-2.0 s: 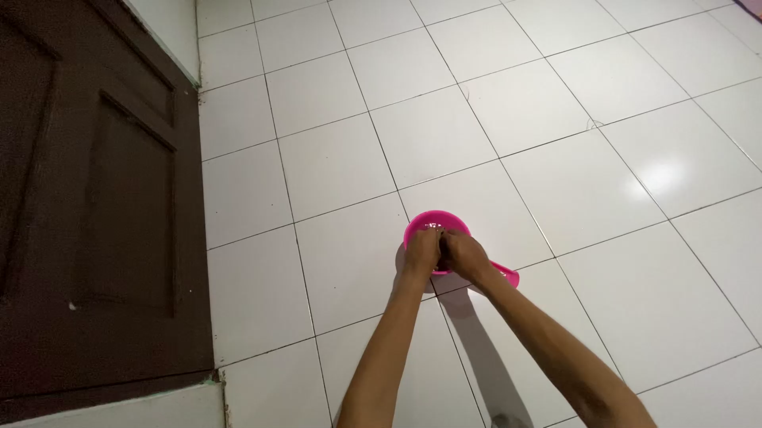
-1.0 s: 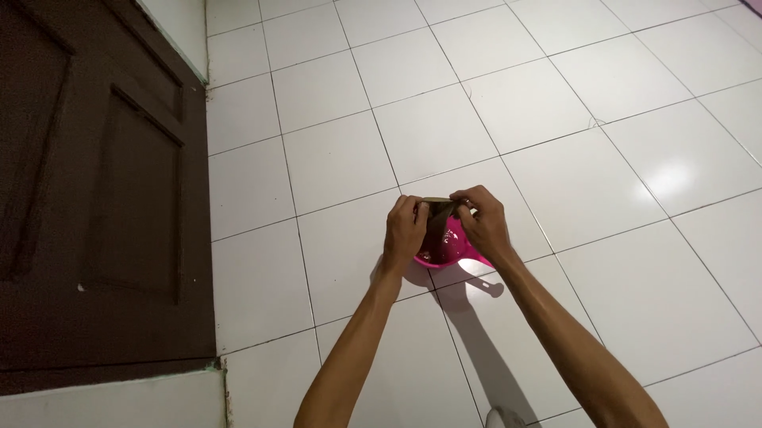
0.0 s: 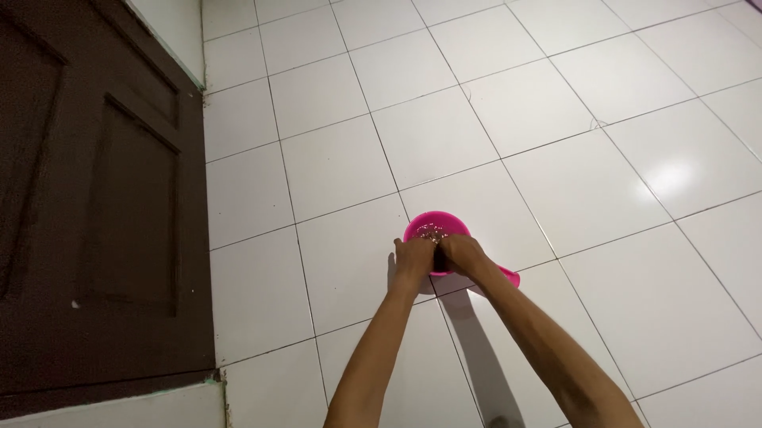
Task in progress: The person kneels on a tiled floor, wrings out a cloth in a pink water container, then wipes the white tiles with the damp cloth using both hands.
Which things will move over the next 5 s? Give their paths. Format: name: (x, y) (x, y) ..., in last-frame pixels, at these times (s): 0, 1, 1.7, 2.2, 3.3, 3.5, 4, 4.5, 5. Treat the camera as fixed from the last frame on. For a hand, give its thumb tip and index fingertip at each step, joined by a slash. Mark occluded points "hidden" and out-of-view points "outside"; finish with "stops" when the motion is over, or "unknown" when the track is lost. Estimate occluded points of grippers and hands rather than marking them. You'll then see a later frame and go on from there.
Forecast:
olive green cloth: (437, 250) (437, 228) (437, 241) (440, 233) (436, 217) (432, 222) (439, 213) stops
left hand: (426, 258)/(430, 259) (423, 209)/(428, 205) (431, 251)/(430, 253) (434, 229)/(432, 233) (422, 215)/(423, 207) (423, 218)/(424, 205) (435, 213)/(441, 197) (434, 211)/(441, 192) (416, 226)/(430, 200)
right hand: (446, 254)/(445, 258) (444, 212)/(439, 205) (440, 246)/(442, 248) (443, 233)/(439, 225) (463, 201)/(457, 205) (452, 231)/(448, 232) (438, 242)/(441, 199) (412, 232)/(421, 210) (441, 228)/(432, 213)

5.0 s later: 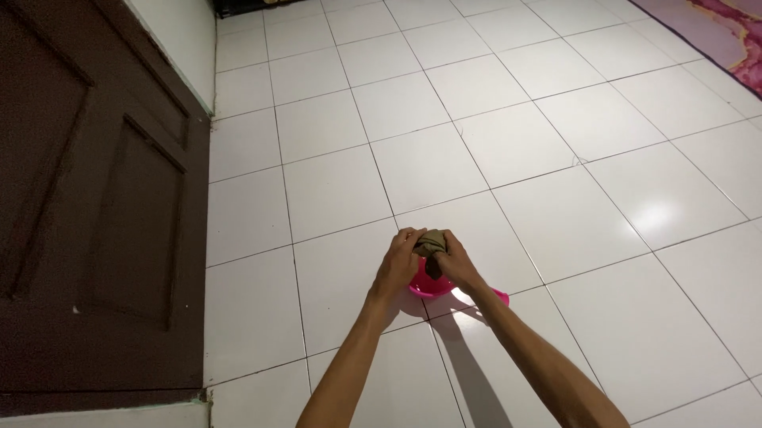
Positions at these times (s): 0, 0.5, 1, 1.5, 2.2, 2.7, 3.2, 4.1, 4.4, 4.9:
olive green cloth: (431, 247) (435, 248) (434, 254) (438, 262) (432, 269) (430, 269) (432, 271) (439, 264) (436, 269) (429, 272)
left hand: (413, 255)/(427, 231) (427, 276)/(426, 227) (421, 267)/(431, 244) (432, 273)/(439, 254) (427, 264)/(428, 272) (426, 267)/(423, 275) (426, 278)/(422, 276) (435, 271)/(436, 259) (444, 271)/(439, 261) (430, 269)/(424, 269)
right hand: (437, 258)/(428, 244) (431, 259)/(432, 237) (436, 264)/(437, 247) (430, 283)/(429, 271) (432, 274)/(437, 272) (428, 268)/(434, 277) (430, 272)/(434, 277) (429, 277)/(428, 261) (432, 286)/(431, 277) (429, 274)/(436, 278)

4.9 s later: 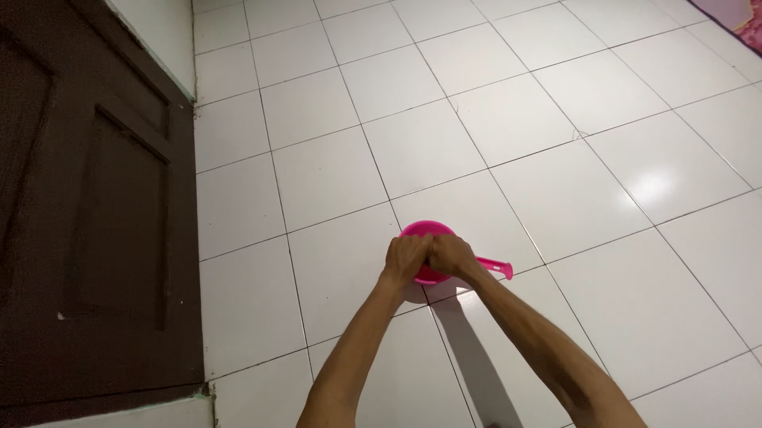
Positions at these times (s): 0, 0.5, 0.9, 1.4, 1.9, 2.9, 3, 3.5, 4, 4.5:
olive green cloth: (427, 253) (432, 252) (430, 250) (433, 246) (405, 234) (462, 210) (475, 208) (497, 203) (496, 204) (411, 215)
pink plastic water dipper: (429, 252) (429, 252) (429, 252) (429, 252) (429, 252) (489, 235) (503, 235) (523, 232) (546, 250) (546, 250)
left hand: (429, 251)/(423, 251) (423, 259)/(420, 252) (425, 258)/(427, 255) (428, 253)/(431, 241) (408, 249)/(400, 237) (462, 224)/(456, 215) (475, 222)/(468, 213) (496, 216)/(490, 209) (501, 222)/(493, 205) (428, 241)/(408, 209)
right hand: (428, 255)/(435, 259) (427, 247)/(441, 251) (427, 247)/(437, 244) (437, 243)/(437, 237) (450, 246)/(457, 229) (519, 229)/(519, 241) (532, 229)/(532, 242) (553, 225)/(552, 239) (517, 211)/(520, 195) (430, 220)/(431, 212)

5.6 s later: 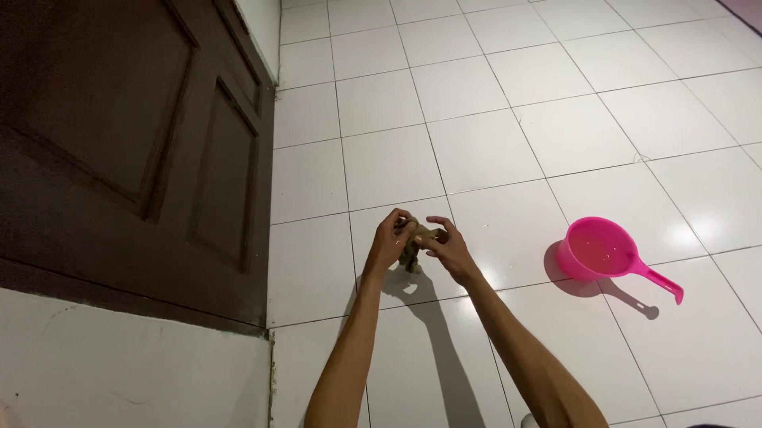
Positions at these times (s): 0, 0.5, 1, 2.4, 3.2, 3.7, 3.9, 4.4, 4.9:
olive green cloth: (412, 243) (411, 242) (419, 240) (377, 250) (404, 240) (415, 259) (427, 271) stops
left hand: (414, 222)/(413, 219) (411, 217)/(408, 215) (400, 214)/(399, 218) (389, 233)/(389, 224) (406, 223)/(399, 223) (394, 232)/(391, 227) (393, 234)/(391, 226) (403, 277)/(403, 271) (395, 250)/(399, 241)
right hand: (421, 237)/(427, 222) (425, 226)/(439, 223) (446, 227)/(448, 221) (446, 242)/(442, 228) (431, 233)/(424, 224) (445, 234)/(440, 239) (450, 232)/(445, 229) (455, 272)/(455, 271) (460, 260)/(449, 246)

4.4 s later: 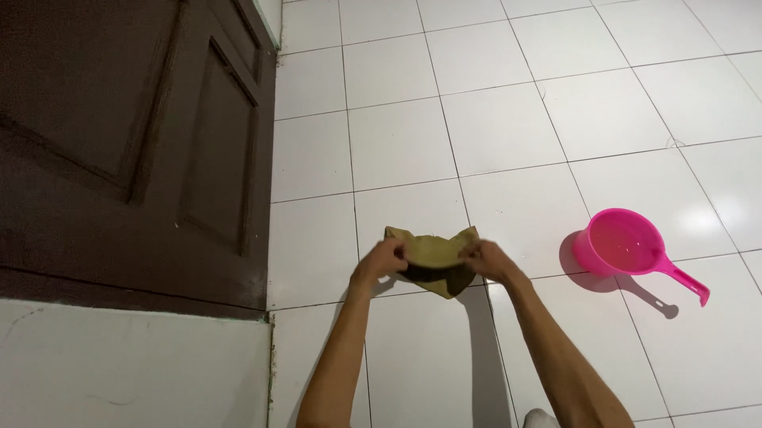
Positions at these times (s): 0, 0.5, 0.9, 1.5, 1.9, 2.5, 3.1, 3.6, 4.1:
olive green cloth: (432, 259) (429, 262) (430, 257) (429, 224) (435, 225) (440, 241) (439, 236) (433, 243) (433, 270)
left hand: (407, 265)/(407, 259) (400, 235)/(404, 226) (391, 235)/(387, 233) (376, 219)/(373, 215) (387, 211)/(379, 215) (441, 219)/(441, 224) (418, 226)/(422, 214) (410, 239)/(412, 236) (410, 262)/(410, 265)
right hand: (462, 262)/(462, 260) (467, 247)/(457, 232) (470, 238)/(471, 236) (481, 225)/(483, 220) (481, 214)/(488, 220) (437, 208)/(436, 216) (448, 213)/(445, 208) (455, 238)/(451, 237) (459, 263)/(457, 265)

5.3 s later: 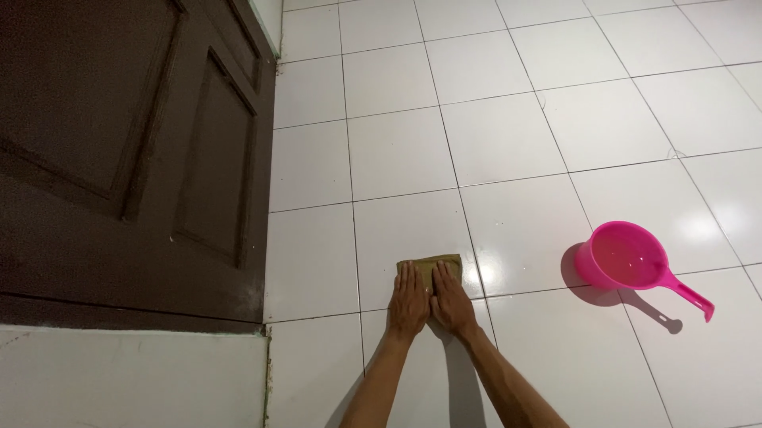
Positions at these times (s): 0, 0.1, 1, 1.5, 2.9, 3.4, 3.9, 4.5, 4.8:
olive green cloth: (430, 276) (431, 271) (433, 232) (439, 263) (441, 272) (440, 244) (443, 221) (445, 237) (441, 250)
left hand: (427, 288)/(418, 269) (428, 279)/(419, 261) (428, 235)/(422, 222) (434, 269)/(429, 249) (433, 287)/(432, 264) (433, 258)/(436, 237) (437, 233)/(439, 214) (436, 250)/(440, 230) (434, 263)/(434, 243)
right hand: (433, 295)/(432, 267) (432, 290)/(433, 261) (432, 254)/(435, 224) (433, 286)/(440, 255) (429, 297)/(439, 271) (437, 268)/(440, 246) (438, 246)/(444, 222) (434, 269)/(446, 240) (432, 273)/(440, 250)

